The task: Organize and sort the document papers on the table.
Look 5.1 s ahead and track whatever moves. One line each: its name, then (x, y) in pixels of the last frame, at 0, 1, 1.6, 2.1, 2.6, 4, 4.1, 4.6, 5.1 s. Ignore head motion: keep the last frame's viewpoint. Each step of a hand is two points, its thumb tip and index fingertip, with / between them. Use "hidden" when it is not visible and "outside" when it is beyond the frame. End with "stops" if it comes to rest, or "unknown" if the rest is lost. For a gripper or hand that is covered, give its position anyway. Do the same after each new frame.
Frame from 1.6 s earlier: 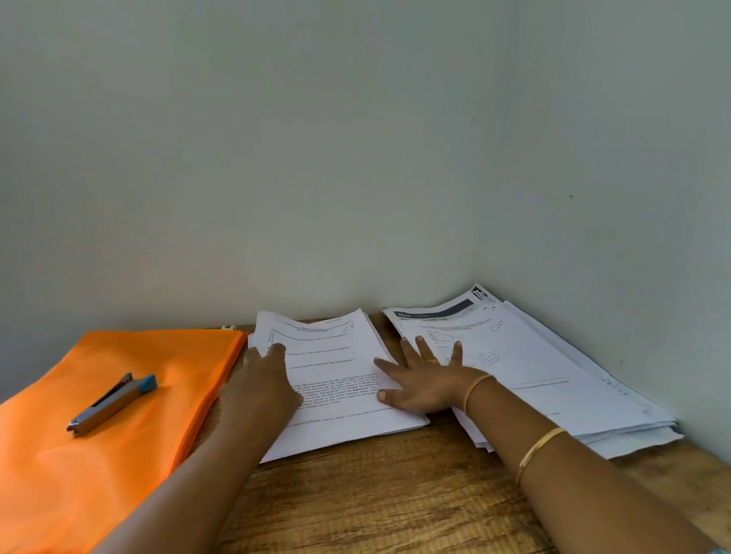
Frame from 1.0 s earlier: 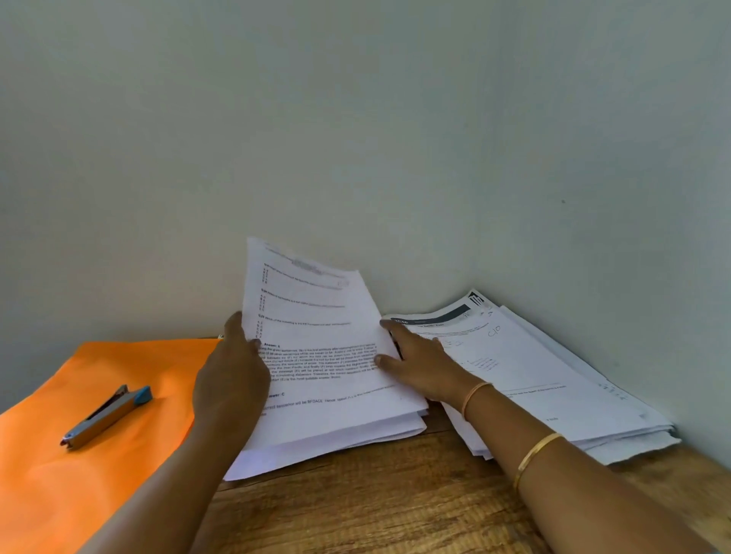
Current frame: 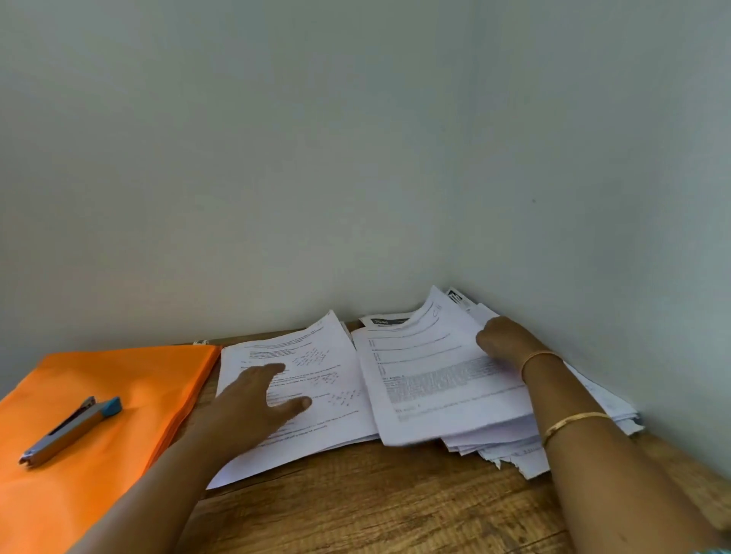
white sheet with dense printed paragraph: (434, 368) (466, 382) stops
white question sheet with handwritten margin notes: (299, 388) (299, 388) (299, 388) (296, 393) (288, 397) (282, 390) (286, 390) (295, 353) (383, 293)
Kitchen sandwich instruction sheet: hidden hidden hidden hidden hidden (376, 427) (376, 427) (376, 427) (304, 394)
left hand: (319, 398)/(287, 360) (323, 428)/(300, 381) (286, 390)/(258, 360) (246, 382)/(233, 342) (221, 381)/(215, 348) (213, 388)/(199, 361) (212, 386)/(202, 361) (208, 382)/(208, 361) (270, 404)/(224, 369)
right hand: (488, 339)/(483, 351) (386, 387)/(402, 346) (348, 398)/(352, 352) (342, 408)/(343, 379) (334, 413)/(335, 385) (347, 362)/(328, 350) (358, 352)/(342, 331) (370, 343)/(363, 329) (445, 329)/(438, 329)

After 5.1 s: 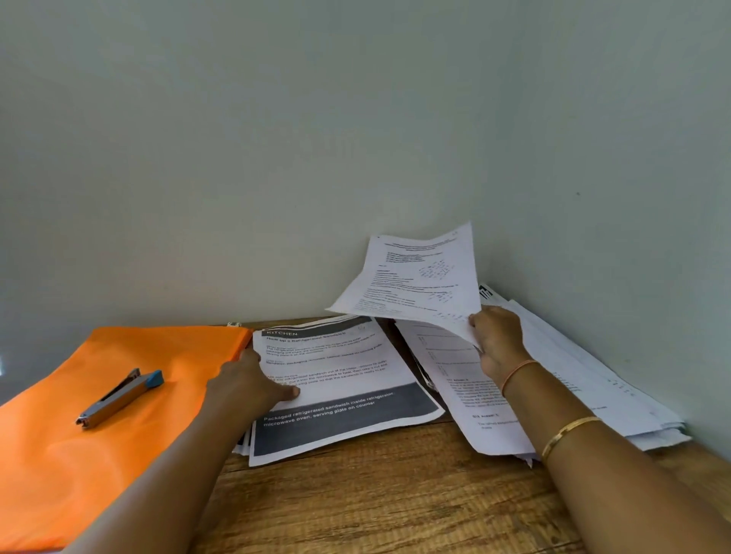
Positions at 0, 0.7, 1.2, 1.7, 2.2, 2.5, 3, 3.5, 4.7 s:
white question sheet with handwritten margin notes: (417, 283) (416, 282) (392, 335) (324, 382) (387, 408) stops
Kitchen sandwich instruction sheet: (333, 379) (317, 358) (190, 256) (273, 304) (315, 307) (337, 307) (336, 301) (347, 298) (482, 378)
Kitchen range hood instruction sheet: hidden hidden hidden hidden hidden hidden hidden (265, 306) (291, 329)
left hand: (299, 387)/(256, 351) (257, 351)/(258, 355) (140, 319)/(128, 305) (221, 337)/(218, 326) (258, 331)/(257, 321) (281, 325)/(284, 314) (264, 309)/(272, 311) (273, 319)/(271, 312) (226, 329)/(225, 330)
right hand: (475, 324)/(468, 323) (470, 325)/(463, 325) (459, 330)/(446, 333) (395, 353)/(386, 333) (405, 298)/(388, 316) (398, 323)/(392, 317) (409, 308)/(398, 311) (413, 316)/(409, 312) (526, 338)/(530, 341)

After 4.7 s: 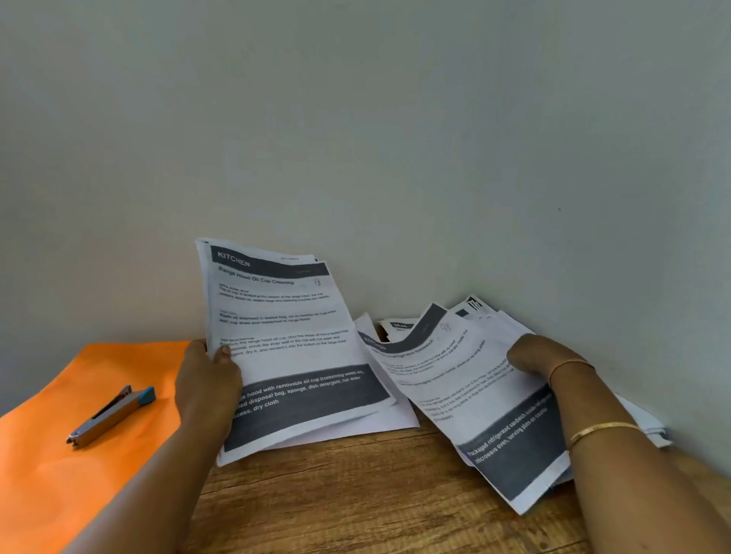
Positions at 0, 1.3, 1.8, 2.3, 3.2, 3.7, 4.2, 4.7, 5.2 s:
Kitchen sandwich instruction sheet: (474, 388) (483, 410) (483, 410) (483, 410) hidden hidden hidden hidden hidden
Kitchen range hood instruction sheet: (286, 343) (327, 309) (359, 309) (478, 379) (483, 397) stops
Dressing Table powder compact sheet: hidden hidden (257, 326) (286, 340) (313, 324) (323, 326) (315, 405) (312, 407) (334, 368)
left hand: (220, 344)/(219, 344) (260, 318)/(257, 321) (225, 328)/(230, 334) (210, 342)/(211, 354) (234, 326)/(237, 334) (249, 324)/(254, 330) (246, 395)/(239, 371) (256, 405)/(260, 382) (277, 379)/(258, 367)
right hand: (515, 348)/(519, 351) (401, 324)/(405, 336) (439, 315)/(425, 319) (520, 339)/(521, 343) (396, 315)/(400, 314) (396, 331)/(394, 333) (376, 374)/(387, 377) (378, 368)/(370, 375) (412, 332)/(408, 335)

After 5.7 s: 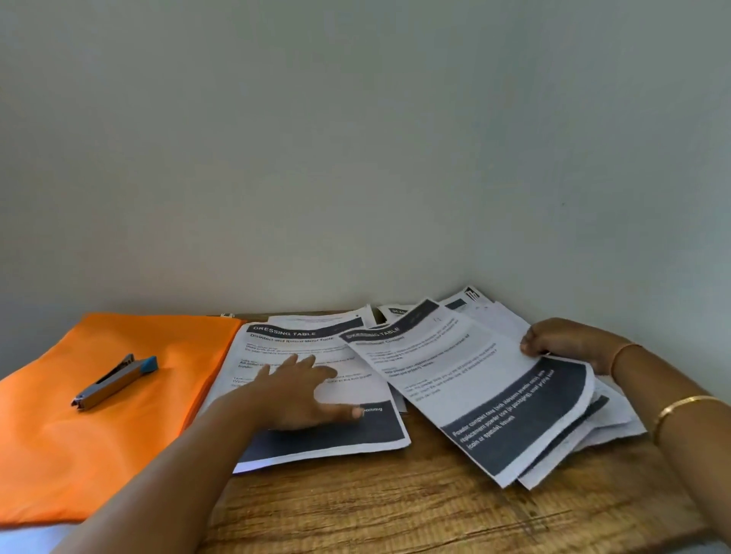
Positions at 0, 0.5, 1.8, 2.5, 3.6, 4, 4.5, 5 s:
Dressing Table powder compact sheet: (463, 377) (465, 393) (465, 393) hidden hidden hidden hidden hidden
Dressing Table tweezers instruction sheet: (308, 386) (308, 386) (257, 387) (441, 358) (466, 374) stops
white printed question sheet: hidden hidden (308, 386) (308, 386) (308, 386) (306, 382) (300, 381) (282, 355)
left hand: (368, 411)/(340, 367) (367, 467)/(358, 384) (349, 342)/(339, 356) (296, 362)/(278, 341) (268, 376)/(243, 350) (260, 378)/(235, 343) (245, 365)/(224, 343) (225, 329)/(219, 331)
right hand: (527, 353)/(526, 356) (436, 350)/(442, 334) (375, 275)/(348, 323) (505, 325)/(498, 329) (394, 375)/(417, 352) (398, 376)/(422, 356) (332, 391)/(351, 370) (345, 358)/(364, 336)

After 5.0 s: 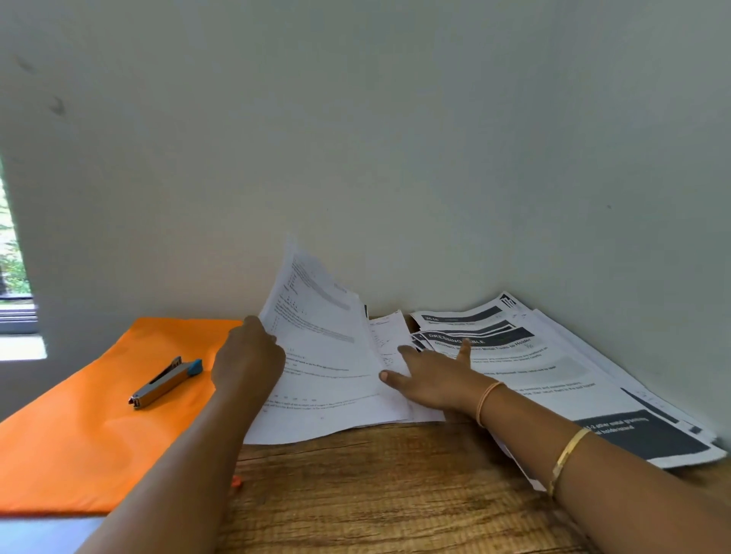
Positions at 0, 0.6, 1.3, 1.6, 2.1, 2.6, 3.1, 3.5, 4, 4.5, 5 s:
white printed question sheet: (320, 360) (322, 326) (307, 362) (393, 343) (396, 350) (374, 361) (352, 403) stops
white question sheet with diagonal handwriting: hidden hidden (233, 332) (281, 355) (250, 274) (294, 297) (331, 279) (348, 263) (351, 292) (342, 298) (343, 299)
left hand: (265, 333)/(259, 335) (266, 303)/(256, 306) (208, 363)/(206, 350) (205, 345)/(202, 329) (165, 310)/(142, 280) (217, 302)/(207, 277) (258, 289)/(260, 268) (262, 283)/(265, 265) (259, 290)/(262, 284) (261, 296)/(258, 304) (257, 289)/(258, 299)
right hand: (381, 365)/(399, 343) (377, 323)/(380, 325) (376, 348)/(382, 353) (444, 311)/(445, 316) (450, 322)/(450, 329) (406, 348)/(404, 352) (363, 305)/(377, 286) (389, 291)/(395, 288) (407, 288)/(412, 303) (400, 296)/(402, 314) (406, 303)/(393, 311)

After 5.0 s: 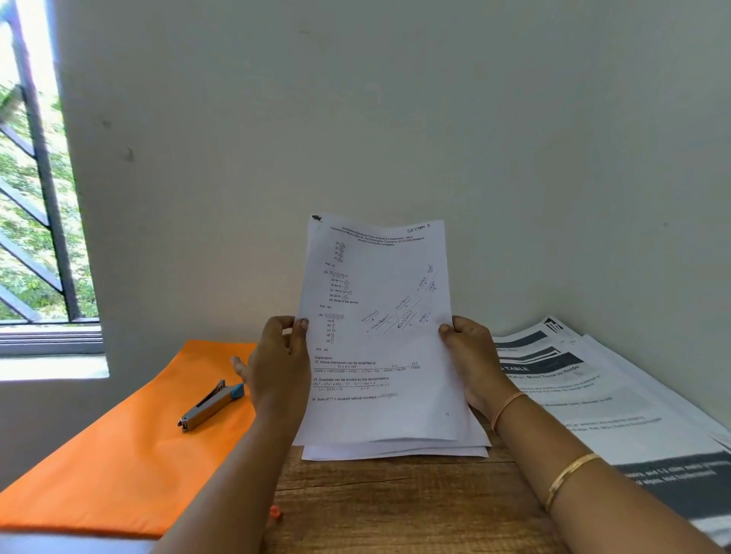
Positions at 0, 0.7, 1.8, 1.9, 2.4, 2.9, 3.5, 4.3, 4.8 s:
white question sheet with diagonal handwriting: (379, 329) (411, 357) (394, 408) (385, 414) (404, 414) stops
Living Room instruction sheet: hidden (317, 322) (297, 306) (306, 301) (363, 325) (530, 389) (573, 432) (568, 436) (566, 436)
left hand: (296, 317)/(297, 326) (265, 317)/(266, 323) (228, 313)/(222, 315) (231, 311)/(224, 314) (287, 319)/(282, 318) (479, 381)/(470, 366) (519, 426)/(501, 397) (507, 421)/(499, 379) (503, 412)/(498, 364)
right hand: (443, 330)/(429, 337) (483, 342)/(474, 347) (438, 374)/(434, 345) (429, 375)/(429, 335) (453, 292)/(429, 315) (588, 363)/(571, 355) (610, 407)/(605, 395) (581, 403)/(562, 397) (558, 418)/(547, 401)

